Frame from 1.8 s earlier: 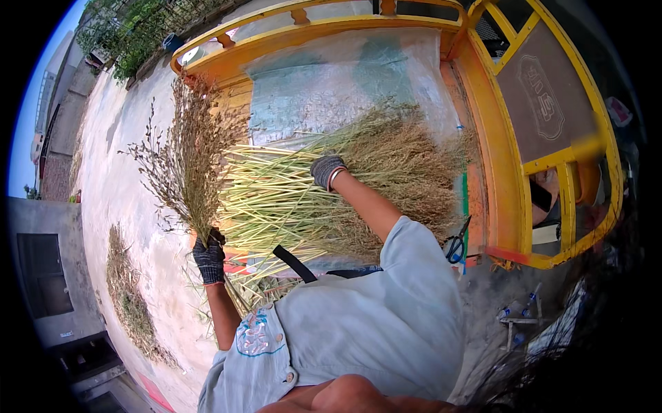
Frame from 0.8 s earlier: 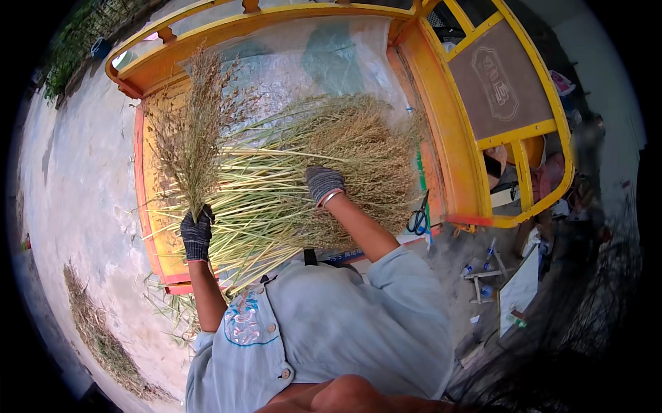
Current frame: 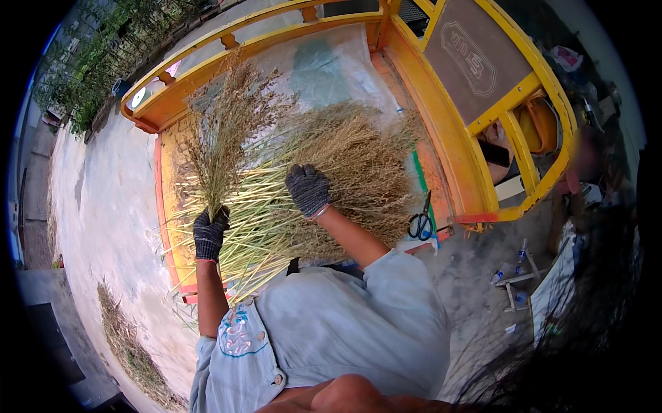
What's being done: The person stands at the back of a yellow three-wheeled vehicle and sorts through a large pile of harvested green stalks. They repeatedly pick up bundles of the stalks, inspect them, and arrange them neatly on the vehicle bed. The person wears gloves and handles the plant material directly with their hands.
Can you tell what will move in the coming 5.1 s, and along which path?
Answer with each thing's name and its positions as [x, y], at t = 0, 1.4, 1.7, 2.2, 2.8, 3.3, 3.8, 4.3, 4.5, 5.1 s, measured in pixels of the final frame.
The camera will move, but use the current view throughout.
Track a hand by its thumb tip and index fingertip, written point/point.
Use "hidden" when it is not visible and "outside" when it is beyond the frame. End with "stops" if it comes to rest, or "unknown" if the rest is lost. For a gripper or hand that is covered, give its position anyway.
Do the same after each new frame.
bundle of stalks with brown seed heads: [218, 157] [243, 154] [289, 152] [215, 138] [219, 164] [268, 164] [262, 161] [258, 160] [257, 162] [270, 185]
left hand: [223, 211]/[225, 209] [244, 203]/[238, 198] [269, 193]/[268, 184] [219, 189]/[216, 183] [227, 211]/[224, 208] [269, 211]/[266, 202] [262, 207]/[260, 203] [254, 208]/[253, 211] [254, 213]/[255, 215] [270, 240]/[268, 234]
right hand: [294, 184]/[294, 175] [295, 185]/[297, 182] [277, 193]/[279, 191] [311, 202]/[313, 194] [312, 187]/[314, 176] [313, 200]/[315, 188] [319, 194]/[324, 177] [314, 192]/[320, 188] [311, 194]/[316, 188] [331, 181]/[334, 191]

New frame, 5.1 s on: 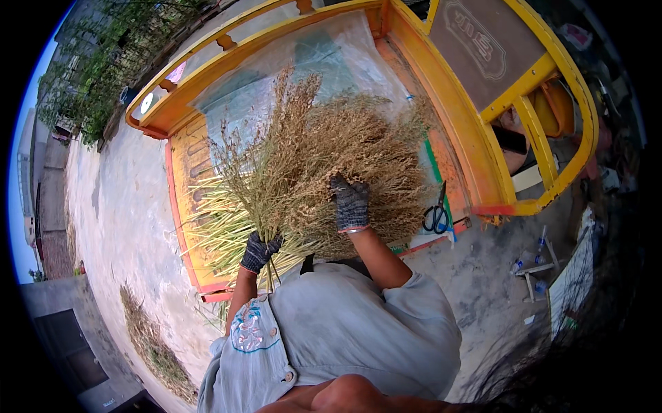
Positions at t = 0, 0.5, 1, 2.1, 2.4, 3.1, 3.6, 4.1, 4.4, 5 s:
bundle of stalks with brown seed heads: [277, 184] [277, 183] [276, 184] [272, 182] [240, 169] [219, 174] [223, 185] [253, 182] [262, 189] [213, 187]
left hand: [279, 240]/[277, 233] [276, 238]/[278, 233] [278, 237]/[277, 235] [280, 236]/[278, 232] [255, 221]/[255, 222] [238, 221]/[234, 223] [244, 231]/[238, 230] [267, 229]/[262, 223] [270, 235]/[268, 233] [237, 227]/[233, 225]
right hand: [337, 179]/[341, 190] [342, 183]/[340, 173] [339, 189]/[338, 181] [341, 178]/[339, 169] [333, 202]/[349, 182] [306, 194]/[309, 183] [321, 210]/[319, 203] [300, 215]/[304, 206] [301, 217]/[298, 207] [330, 202]/[334, 190]

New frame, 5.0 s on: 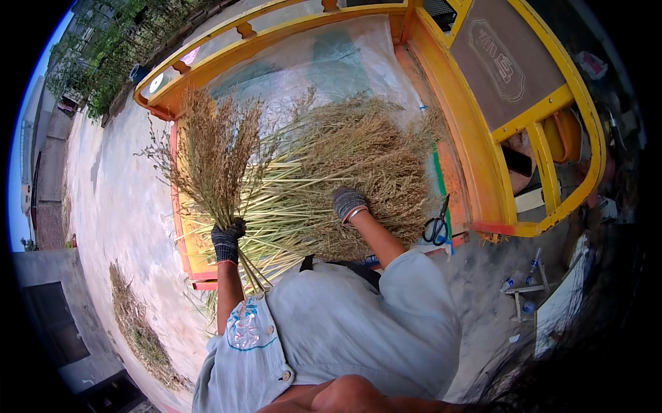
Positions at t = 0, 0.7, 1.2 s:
bundle of stalks with brown seed heads: [218, 178] [233, 170] [270, 162]
left hand: [239, 220]/[235, 217] [248, 217]/[244, 211] [277, 212]/[273, 205]
right hand: [334, 203]/[338, 192] [331, 162]/[329, 153] [342, 152]/[346, 139]

